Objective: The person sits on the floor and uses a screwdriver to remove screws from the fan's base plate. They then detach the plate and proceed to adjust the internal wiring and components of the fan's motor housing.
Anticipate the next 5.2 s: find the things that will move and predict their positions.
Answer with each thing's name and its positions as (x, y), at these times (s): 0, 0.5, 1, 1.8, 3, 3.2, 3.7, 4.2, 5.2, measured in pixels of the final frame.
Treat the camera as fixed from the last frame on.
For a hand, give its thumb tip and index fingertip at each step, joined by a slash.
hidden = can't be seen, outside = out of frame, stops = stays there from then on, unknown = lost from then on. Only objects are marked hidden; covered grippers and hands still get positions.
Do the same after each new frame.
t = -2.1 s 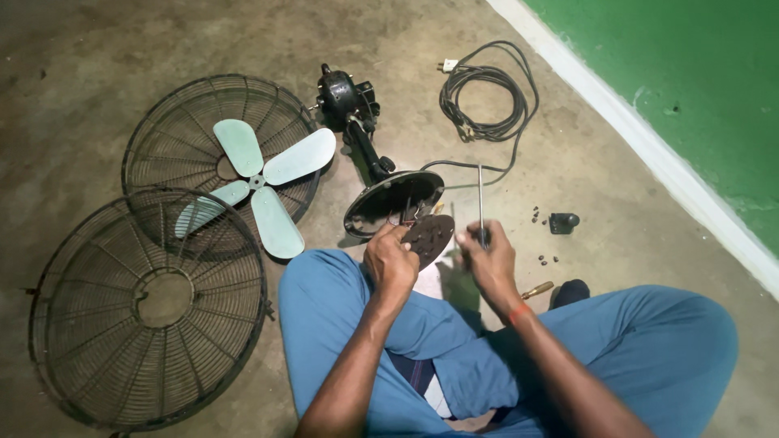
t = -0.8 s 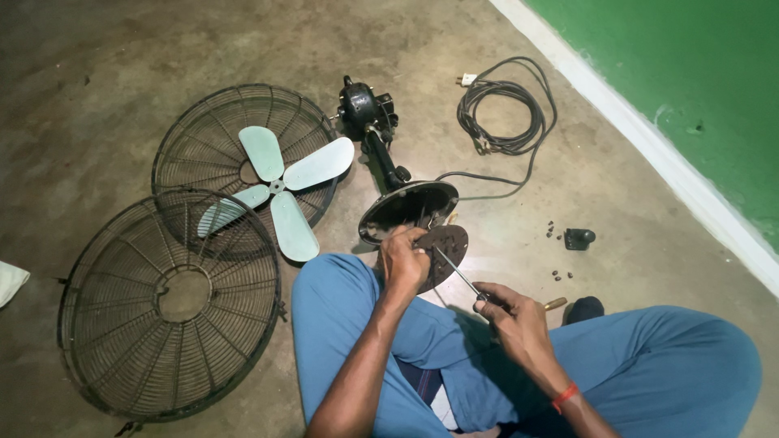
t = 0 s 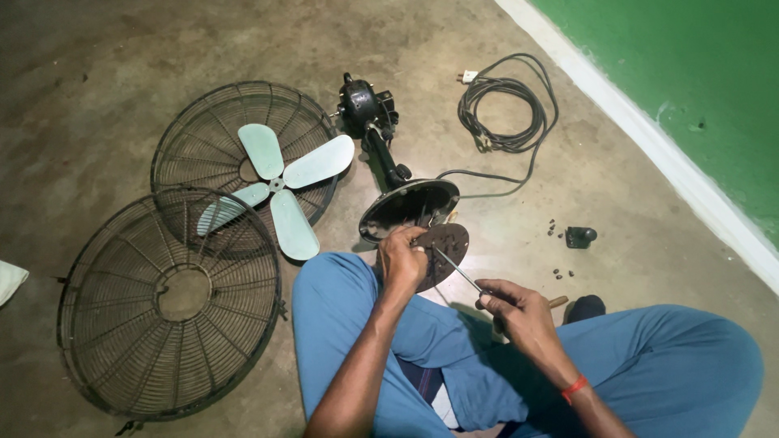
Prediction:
black-handled screwdriver: (480, 290) (480, 290) (479, 289) (479, 285) (483, 283) (485, 281) (470, 309) (483, 292) (475, 287)
right hand: (484, 301)/(478, 287) (485, 301)/(479, 287) (489, 298)/(474, 284) (486, 301)/(478, 278) (495, 296)/(492, 285) (496, 287)/(490, 276) (477, 323)/(475, 302) (491, 301)/(485, 286) (483, 293)/(473, 290)

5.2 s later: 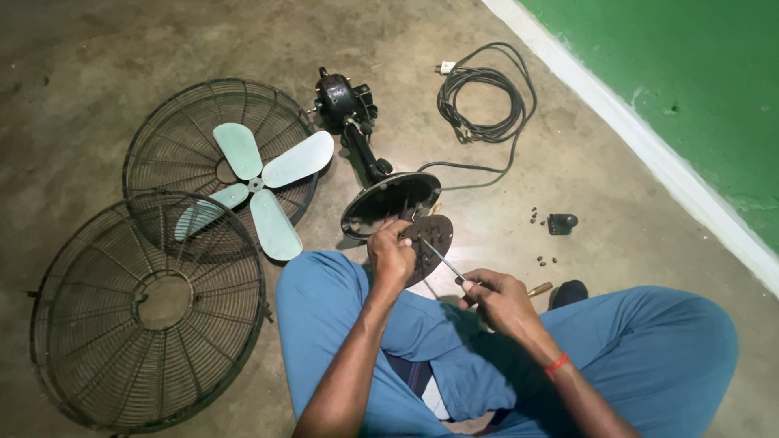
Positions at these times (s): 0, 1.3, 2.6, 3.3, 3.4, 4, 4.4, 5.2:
black-handled screwdriver: (460, 279) (466, 268) (475, 280) (465, 354) (490, 414) (473, 274) stops
right hand: (468, 284)/(459, 282) (473, 295)/(472, 269) (478, 292)/(480, 276) (493, 364)/(470, 347) (509, 416)/(481, 405) (493, 284)/(487, 271) (499, 271)/(481, 269) (505, 272)/(483, 272)

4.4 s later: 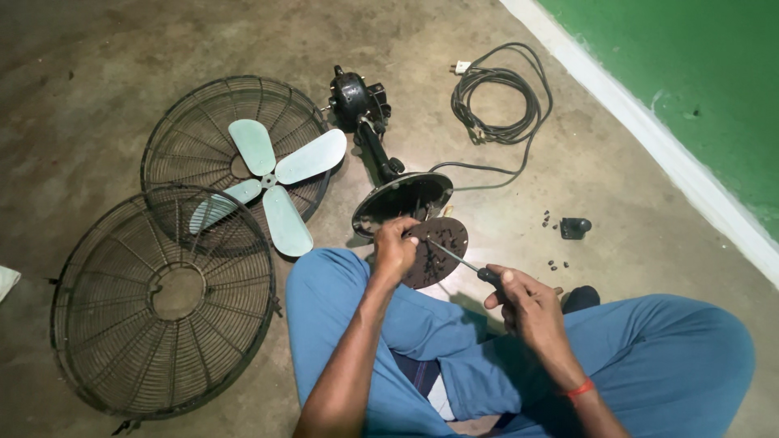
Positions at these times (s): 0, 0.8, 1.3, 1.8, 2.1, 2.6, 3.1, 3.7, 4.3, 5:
black-handled screwdriver: (478, 271) (479, 272) (478, 272) (467, 282) (463, 283) (468, 282) (465, 281) (463, 282) (463, 281) (465, 273)
right hand: (508, 271)/(490, 269) (515, 273)/(492, 273) (521, 271)/(490, 276) (493, 289)/(472, 286) (488, 288)/(470, 298) (474, 291)/(466, 279) (480, 293)/(468, 286) (479, 295)/(466, 288) (478, 292)/(466, 288) (473, 283)/(462, 274)

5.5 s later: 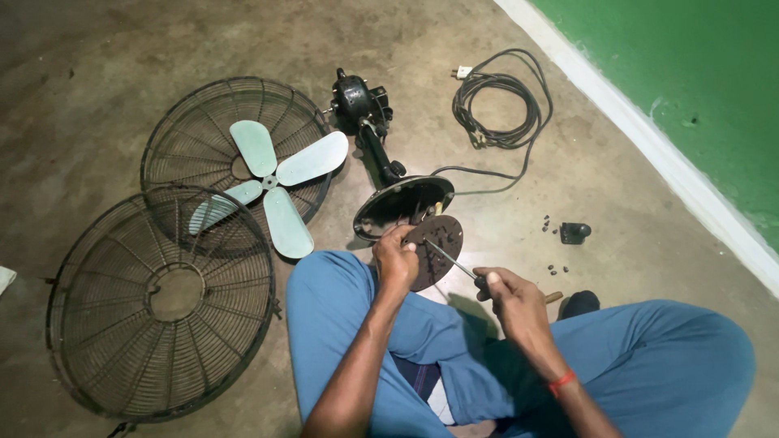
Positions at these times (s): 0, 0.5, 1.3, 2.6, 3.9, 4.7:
black-handled screwdriver: (473, 276) (480, 275) (482, 260) (460, 225) stops
left hand: (412, 246)/(414, 229) (414, 245)/(414, 228) (413, 247)/(415, 229) (433, 252)/(436, 234) (437, 265)/(436, 244) (439, 269)/(439, 249)
right hand: (487, 275)/(473, 271) (498, 305)/(490, 272) (484, 283)/(494, 269) (444, 243)/(443, 240) (453, 242)/(450, 244) (456, 240)/(452, 249)

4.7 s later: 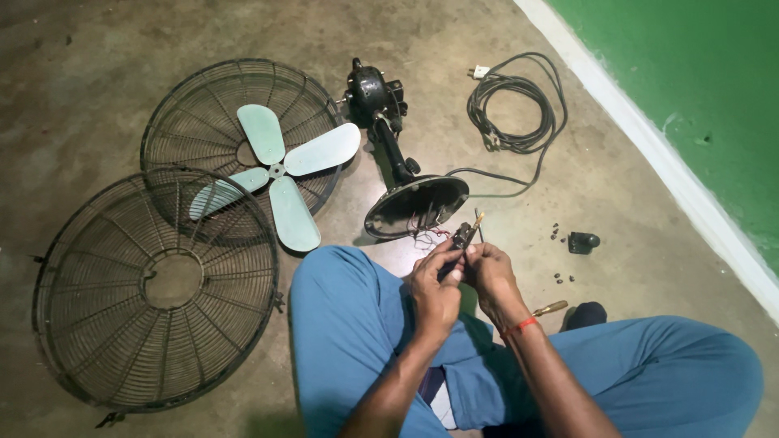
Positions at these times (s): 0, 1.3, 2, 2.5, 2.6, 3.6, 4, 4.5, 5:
left hand: (457, 274)/(458, 253) (457, 277)/(440, 234) (459, 279)/(439, 231) (458, 279)/(435, 230) (458, 278)/(436, 230) (449, 276)/(432, 228) (443, 274)/(437, 230) stops
right hand: (471, 245)/(466, 253) (468, 253)/(471, 247) (472, 251)/(473, 246) (469, 252)/(466, 256) (468, 256)/(470, 250) (491, 254)/(492, 251) (503, 262)/(506, 256) (507, 256)/(510, 253) (479, 256)/(462, 251)

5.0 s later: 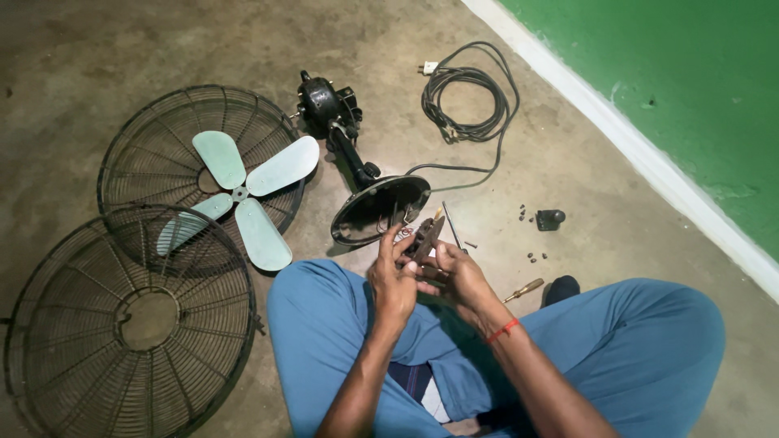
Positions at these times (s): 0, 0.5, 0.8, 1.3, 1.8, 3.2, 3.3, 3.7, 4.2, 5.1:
left hand: (410, 267)/(399, 224) (417, 274)/(411, 226) (421, 283)/(408, 229) (409, 280)/(395, 225) (401, 273)/(385, 228) (384, 277)/(368, 240) (386, 279)/(372, 244) (391, 289)/(384, 256) (407, 290)/(404, 281) (382, 247)/(418, 234)
right hand: (442, 245)/(427, 242) (456, 230)/(421, 237) (449, 239)/(418, 242) (462, 239)/(424, 244) (456, 248)/(436, 253) (450, 278)/(458, 271) (448, 276)/(456, 268) (456, 287)/(457, 273) (454, 282)/(449, 275) (436, 234)/(440, 221)

